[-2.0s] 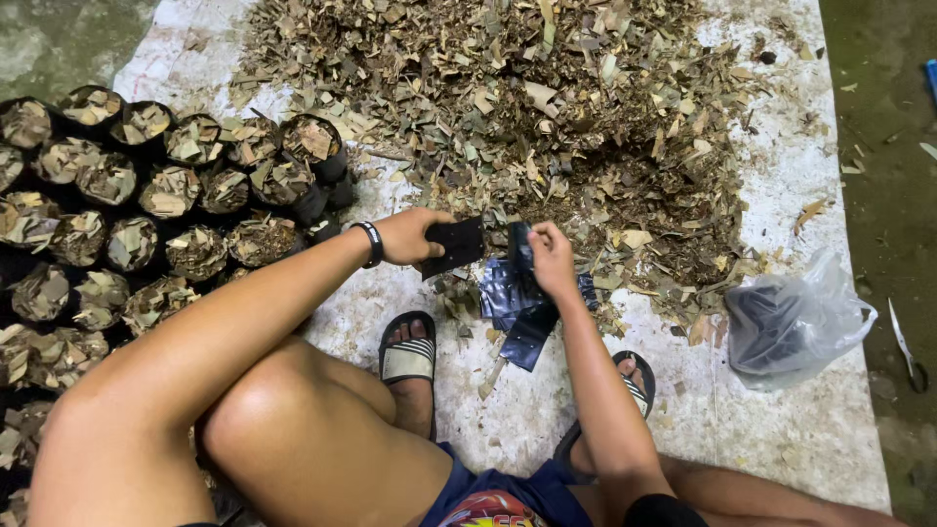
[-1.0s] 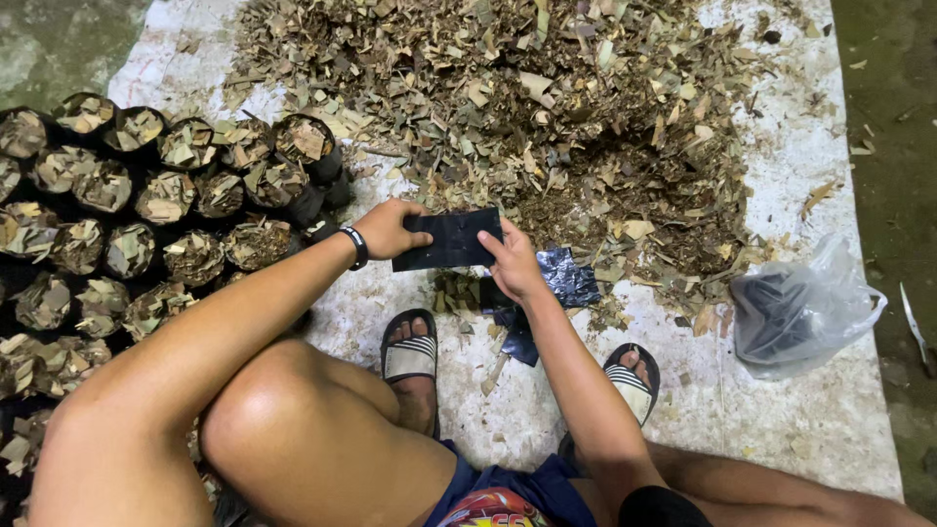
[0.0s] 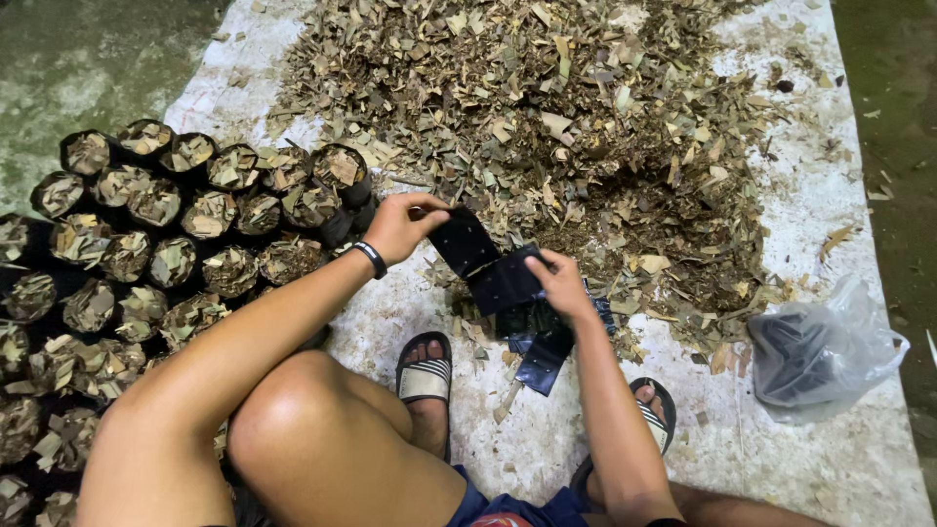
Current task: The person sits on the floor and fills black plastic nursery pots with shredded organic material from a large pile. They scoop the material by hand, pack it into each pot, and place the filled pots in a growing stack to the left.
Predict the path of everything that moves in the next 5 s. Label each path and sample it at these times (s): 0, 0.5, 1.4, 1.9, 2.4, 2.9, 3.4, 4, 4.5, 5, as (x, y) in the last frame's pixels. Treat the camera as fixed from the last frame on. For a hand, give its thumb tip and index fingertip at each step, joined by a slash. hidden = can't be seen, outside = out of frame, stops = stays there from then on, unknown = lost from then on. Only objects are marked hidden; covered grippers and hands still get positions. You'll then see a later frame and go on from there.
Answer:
stack of flat black nursery bags: (476, 256) (465, 282) (486, 330) (480, 336) (479, 325) (464, 293) (471, 255) (475, 305) stops
bunch of glossy black nursery bags: (548, 315) (548, 315) (548, 315) (548, 315) (538, 188) (502, 158) (451, 189) hidden hidden hidden
folded black nursery bag: (542, 365) (542, 365) (542, 365) (542, 365) (542, 365) (542, 365) (542, 365) (542, 365) (545, 354) (541, 307)
left hand: (446, 217)/(445, 211) (484, 264)/(481, 240) (492, 321)/(517, 322) (489, 326)/(511, 325) (485, 313)/(504, 313) (471, 275)/(486, 277) (454, 249)/(498, 247) (465, 255)/(512, 272) (466, 261)/(511, 271) (475, 265)/(513, 278)
right hand: (526, 260)/(521, 255) (481, 282)/(476, 266) (552, 287)/(594, 276) (557, 303)/(607, 297) (569, 303)/(579, 291) (572, 294)/(574, 274) (547, 284)/(544, 269) (540, 249)/(541, 243) (557, 347)/(566, 314) (544, 306)/(541, 303)

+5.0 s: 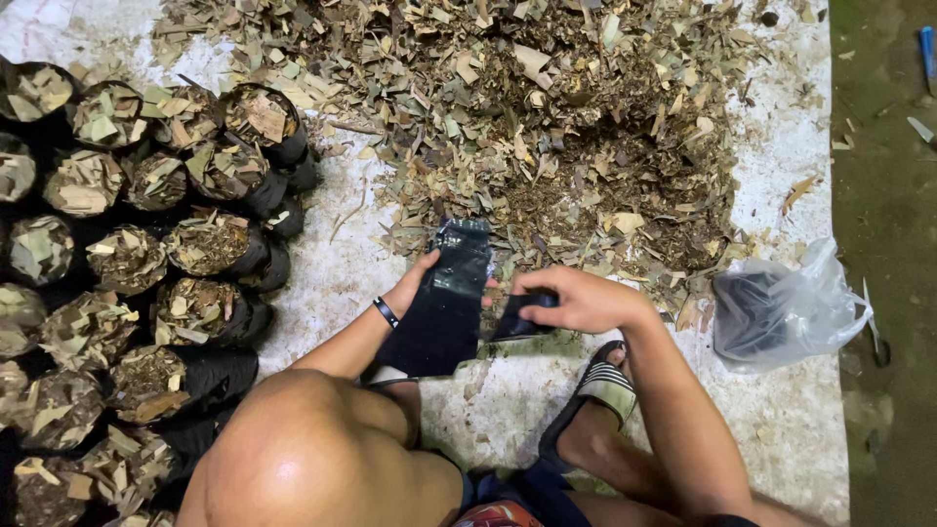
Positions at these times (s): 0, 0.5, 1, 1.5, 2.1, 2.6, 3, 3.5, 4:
stack of flat black nursery bags: (442, 300) (445, 303) (463, 267) (429, 240) (439, 250) (456, 256) (456, 272) (444, 262) (418, 240)
left hand: (436, 251)/(480, 263) (436, 269)/(468, 272) (433, 235)/(450, 231) (421, 239)/(455, 243) (430, 237)/(462, 243) (451, 245)/(449, 221) (442, 242)/(459, 238) (422, 230)/(451, 228) (386, 214)/(383, 198)
right hand: (525, 315)/(521, 308) (468, 276)/(495, 241) (468, 281)/(472, 256) (429, 276)/(453, 220) (424, 305)/(444, 232) (489, 248)/(493, 249) (501, 220)/(500, 219) (464, 283)/(472, 276) (473, 312)/(472, 302)

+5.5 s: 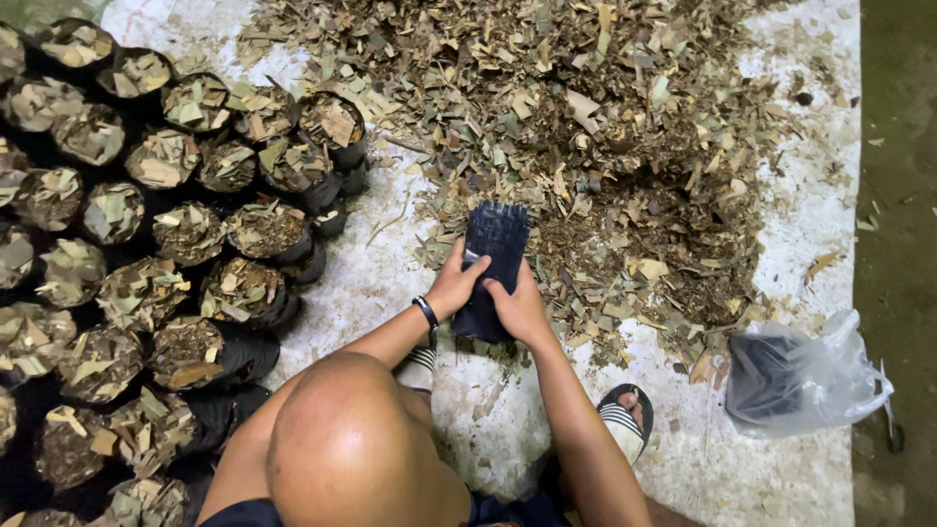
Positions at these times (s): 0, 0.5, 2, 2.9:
stack of flat black nursery bags: (490, 271) (467, 257) (469, 278) (468, 344)
left hand: (488, 260)/(481, 242) (488, 291)/(469, 255) (474, 283)/(488, 250) (480, 304)/(508, 321)
right hand: (488, 282)/(498, 256) (477, 286)/(480, 266) (479, 301)/(472, 286) (490, 260)/(491, 224)

